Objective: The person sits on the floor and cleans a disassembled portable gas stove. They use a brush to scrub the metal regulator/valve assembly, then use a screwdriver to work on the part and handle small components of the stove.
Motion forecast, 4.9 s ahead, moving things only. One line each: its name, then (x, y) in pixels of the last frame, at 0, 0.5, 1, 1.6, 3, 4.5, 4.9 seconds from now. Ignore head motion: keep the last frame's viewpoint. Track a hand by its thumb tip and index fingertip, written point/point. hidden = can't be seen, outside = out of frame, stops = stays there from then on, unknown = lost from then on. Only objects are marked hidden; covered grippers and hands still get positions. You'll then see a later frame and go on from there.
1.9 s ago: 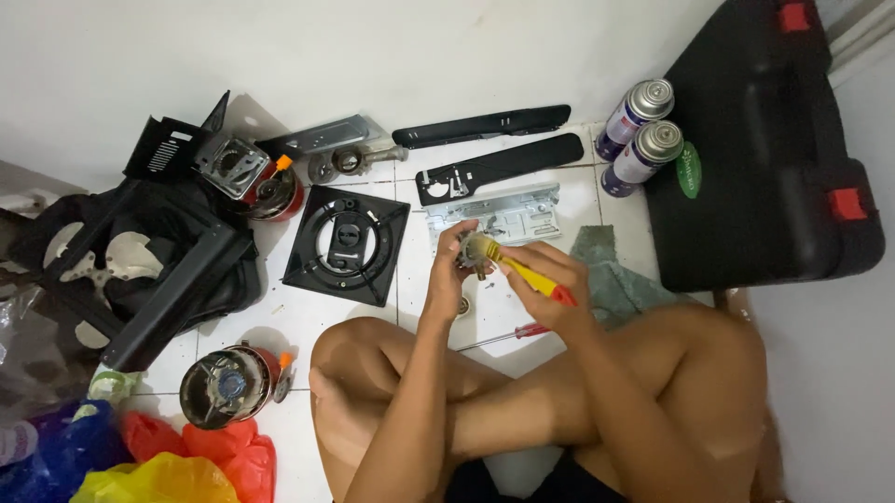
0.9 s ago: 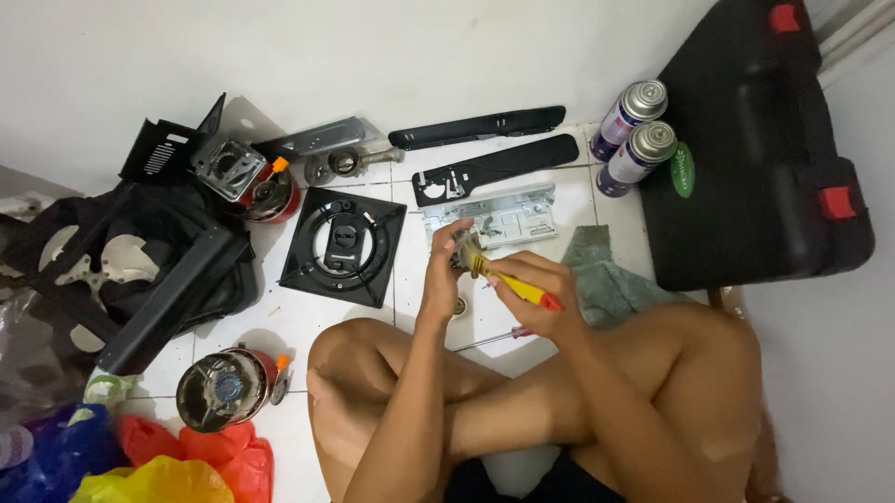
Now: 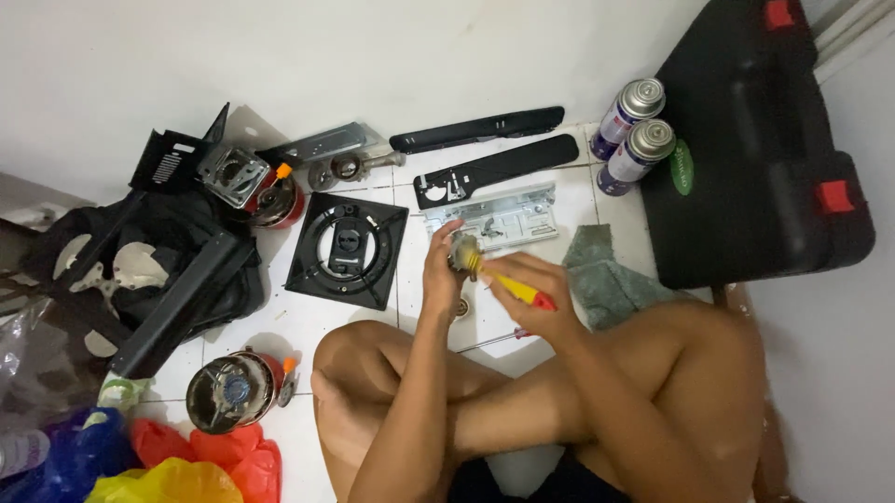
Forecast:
metal gas regulator valve assembly: (461, 253) (457, 250) (458, 253) (459, 256) (492, 261) (469, 256) (480, 264)
yellow paintbrush with red tip: (506, 281) (497, 281) (499, 276) (508, 271) (562, 245) (540, 247) (552, 243)
left hand: (446, 241)/(457, 221) (442, 238)/(451, 216) (444, 240)/(457, 227) (446, 240)/(462, 237) (498, 266)/(500, 235) (492, 269)/(479, 237) (496, 282)/(488, 253)
right hand: (492, 278)/(480, 267) (485, 282)/(474, 266) (483, 276)/(477, 262) (490, 273)/(488, 256) (546, 233)/(547, 238) (521, 240)/(516, 244) (538, 239)/(534, 244)

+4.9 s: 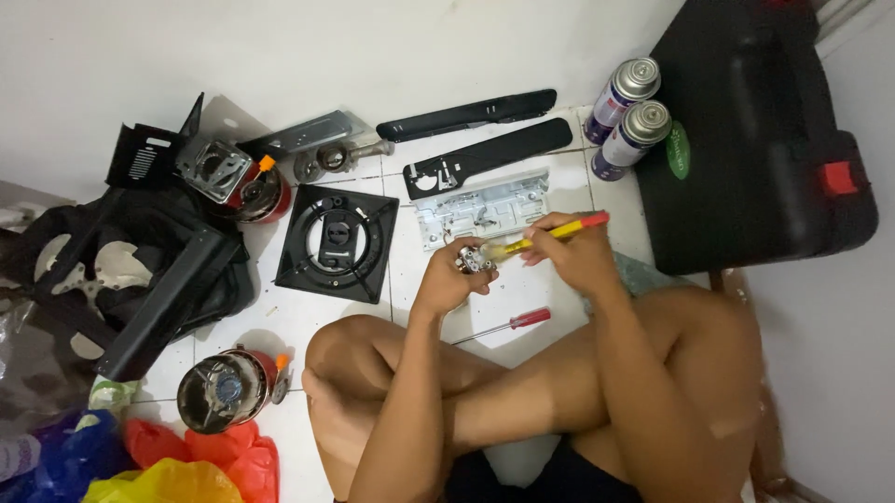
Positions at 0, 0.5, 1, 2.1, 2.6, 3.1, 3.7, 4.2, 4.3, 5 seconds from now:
metal gas regulator valve assembly: (473, 260) (463, 245) (461, 243) (469, 244) (463, 246) (452, 243) (454, 245) (453, 251) (450, 253) (450, 262)
yellow paintbrush with red tip: (545, 238) (537, 244) (517, 258) (517, 262) (515, 262) (528, 261) (524, 255) (527, 264) (540, 249) (524, 280)
left hand: (490, 278)/(481, 248) (488, 258)/(463, 228) (470, 264)/(453, 218) (466, 257)/(463, 224) (465, 263)/(458, 222) (443, 253)/(455, 222) (439, 234)/(456, 224) (437, 238)/(450, 235) (430, 239)/(449, 239) (439, 240)/(455, 253)
right hand: (530, 233)/(527, 238) (518, 239)/(512, 233) (502, 246)/(502, 253) (498, 253)/(501, 262) (492, 255)/(489, 252) (508, 253)/(499, 259) (509, 245)/(503, 243) (512, 252)/(500, 255) (535, 236)/(521, 232) (506, 273)/(498, 267)

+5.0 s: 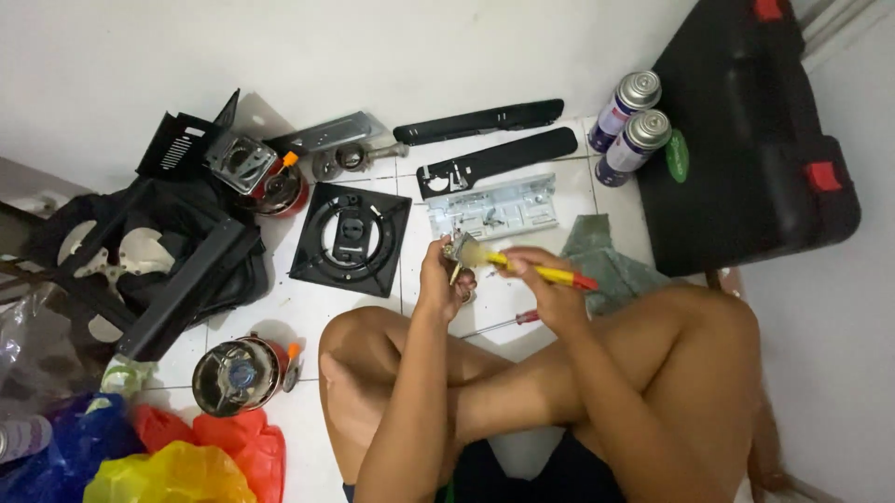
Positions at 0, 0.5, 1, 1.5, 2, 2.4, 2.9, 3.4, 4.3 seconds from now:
metal gas regulator valve assembly: (457, 253) (462, 260) (463, 260) (479, 271) (485, 260) (477, 250) (477, 250) (482, 255) (470, 252)
yellow paintbrush with red tip: (529, 268) (518, 280) (513, 292) (569, 253) (554, 252) (554, 255) (547, 250) (566, 246) (546, 255)
left hand: (447, 231)/(462, 245) (456, 240)/(465, 248) (452, 242)/(464, 253) (474, 267)/(489, 248) (499, 276)/(472, 216) (498, 259)/(481, 223) (500, 256)/(483, 227) (508, 265)/(496, 233) (451, 233)/(481, 240)
right hand: (512, 261)/(504, 256) (500, 275)/(490, 263) (497, 289)/(485, 282) (561, 239)/(555, 236) (541, 242)/(539, 230) (538, 248)/(535, 236) (530, 241)/(527, 236) (551, 235)/(546, 232) (529, 244)/(520, 247)

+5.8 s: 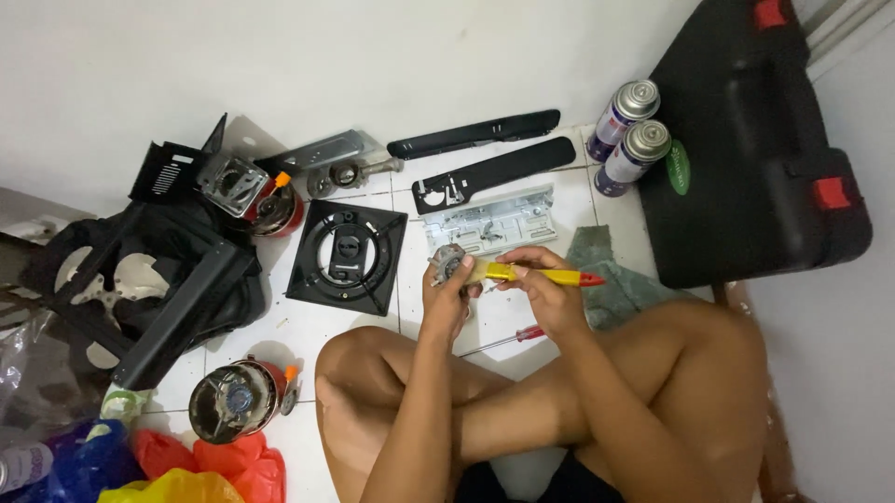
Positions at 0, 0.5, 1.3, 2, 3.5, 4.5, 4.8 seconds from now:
metal gas regulator valve assembly: (449, 263) (460, 268) (452, 265) (475, 261) (454, 270) (432, 269) (447, 270)
yellow paintbrush with red tip: (536, 274) (522, 296) (550, 279) (567, 255) (537, 265) (522, 272) (519, 277)
left hand: (469, 255)/(463, 253) (437, 246)/(471, 258) (426, 244)/(465, 252) (461, 252)/(478, 261) (437, 259)/(454, 253) (403, 258)/(420, 257) (422, 247)/(440, 258)
right hand: (520, 266)/(509, 253) (498, 283)/(494, 278) (533, 269)/(535, 252) (554, 245)/(553, 237) (517, 262)/(515, 253) (504, 272)/(503, 262) (508, 280)/(503, 272)

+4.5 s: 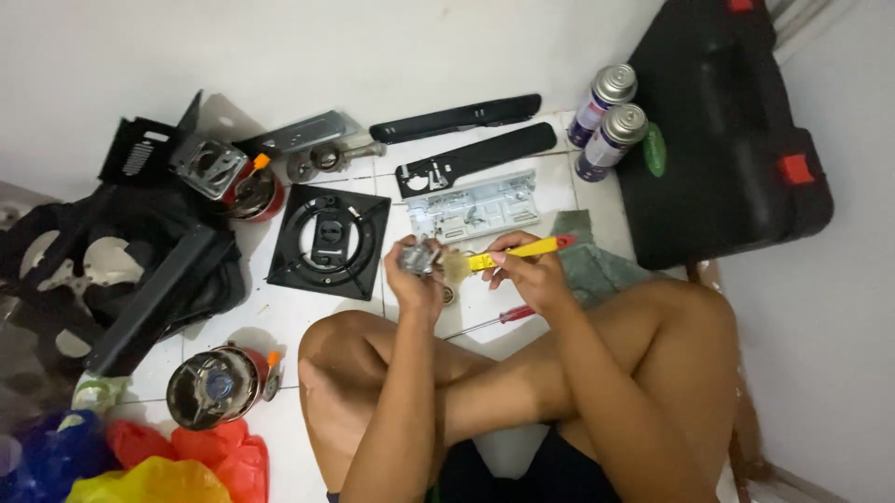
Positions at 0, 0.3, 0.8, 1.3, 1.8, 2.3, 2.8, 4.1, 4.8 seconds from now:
metal gas regulator valve assembly: (420, 256) (435, 256) (437, 258) (439, 250) (467, 250) (485, 252) (493, 258) (508, 271) (510, 273)
yellow paintbrush with red tip: (509, 254) (506, 260) (536, 271) (477, 341) stops
grey-green cleaning cloth: (593, 265) (593, 265) (593, 265) (593, 265) (570, 278) (560, 279) (575, 282) (562, 279) (567, 288)
left hand: (391, 244)/(407, 244) (410, 233)/(427, 244) (427, 242)/(433, 241) (443, 241)/(437, 232) (464, 246)/(456, 237) (488, 253)/(483, 234) (500, 255)/(489, 245) (516, 262)/(505, 261) (514, 264)/(512, 264)
right hand: (491, 257)/(490, 247) (495, 266)/(490, 258) (534, 276)/(546, 258) (533, 298)/(528, 286) (554, 258)/(562, 254) (541, 264)/(547, 258) (544, 250)/(536, 248) (548, 246)/(552, 242) (544, 289)/(531, 262)

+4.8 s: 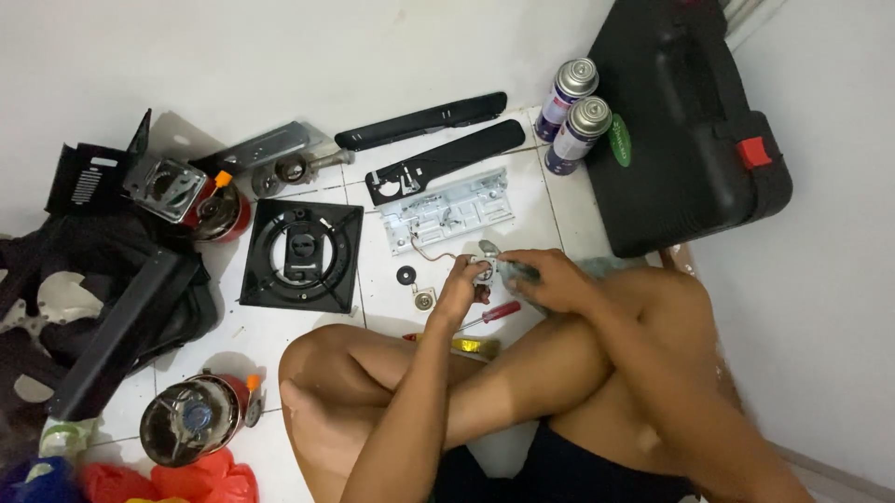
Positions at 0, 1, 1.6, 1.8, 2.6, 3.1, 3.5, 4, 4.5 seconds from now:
metal gas regulator valve assembly: (482, 271) (491, 262) (484, 256) (485, 261) (473, 254) (486, 256) (477, 256) stops
grey-green cleaning cloth: (538, 284) (548, 277) (545, 270) (543, 276) (582, 261) (536, 279) (542, 280) (528, 278) (525, 274)
left hand: (486, 262)/(484, 262) (502, 270)/(490, 255) (489, 253)/(494, 245) (495, 278)/(498, 248) (477, 257)/(476, 240) (492, 272)/(500, 251) (479, 261)/(473, 244) (454, 236)/(458, 237) (493, 262)/(482, 237)
right hand: (517, 284)/(502, 259) (520, 265)/(509, 256) (517, 266)/(505, 254) (512, 271)/(506, 260) (502, 268)/(495, 257) (509, 253)/(500, 260) (508, 264)/(503, 254) (506, 260)/(497, 246) (499, 259)/(494, 247)

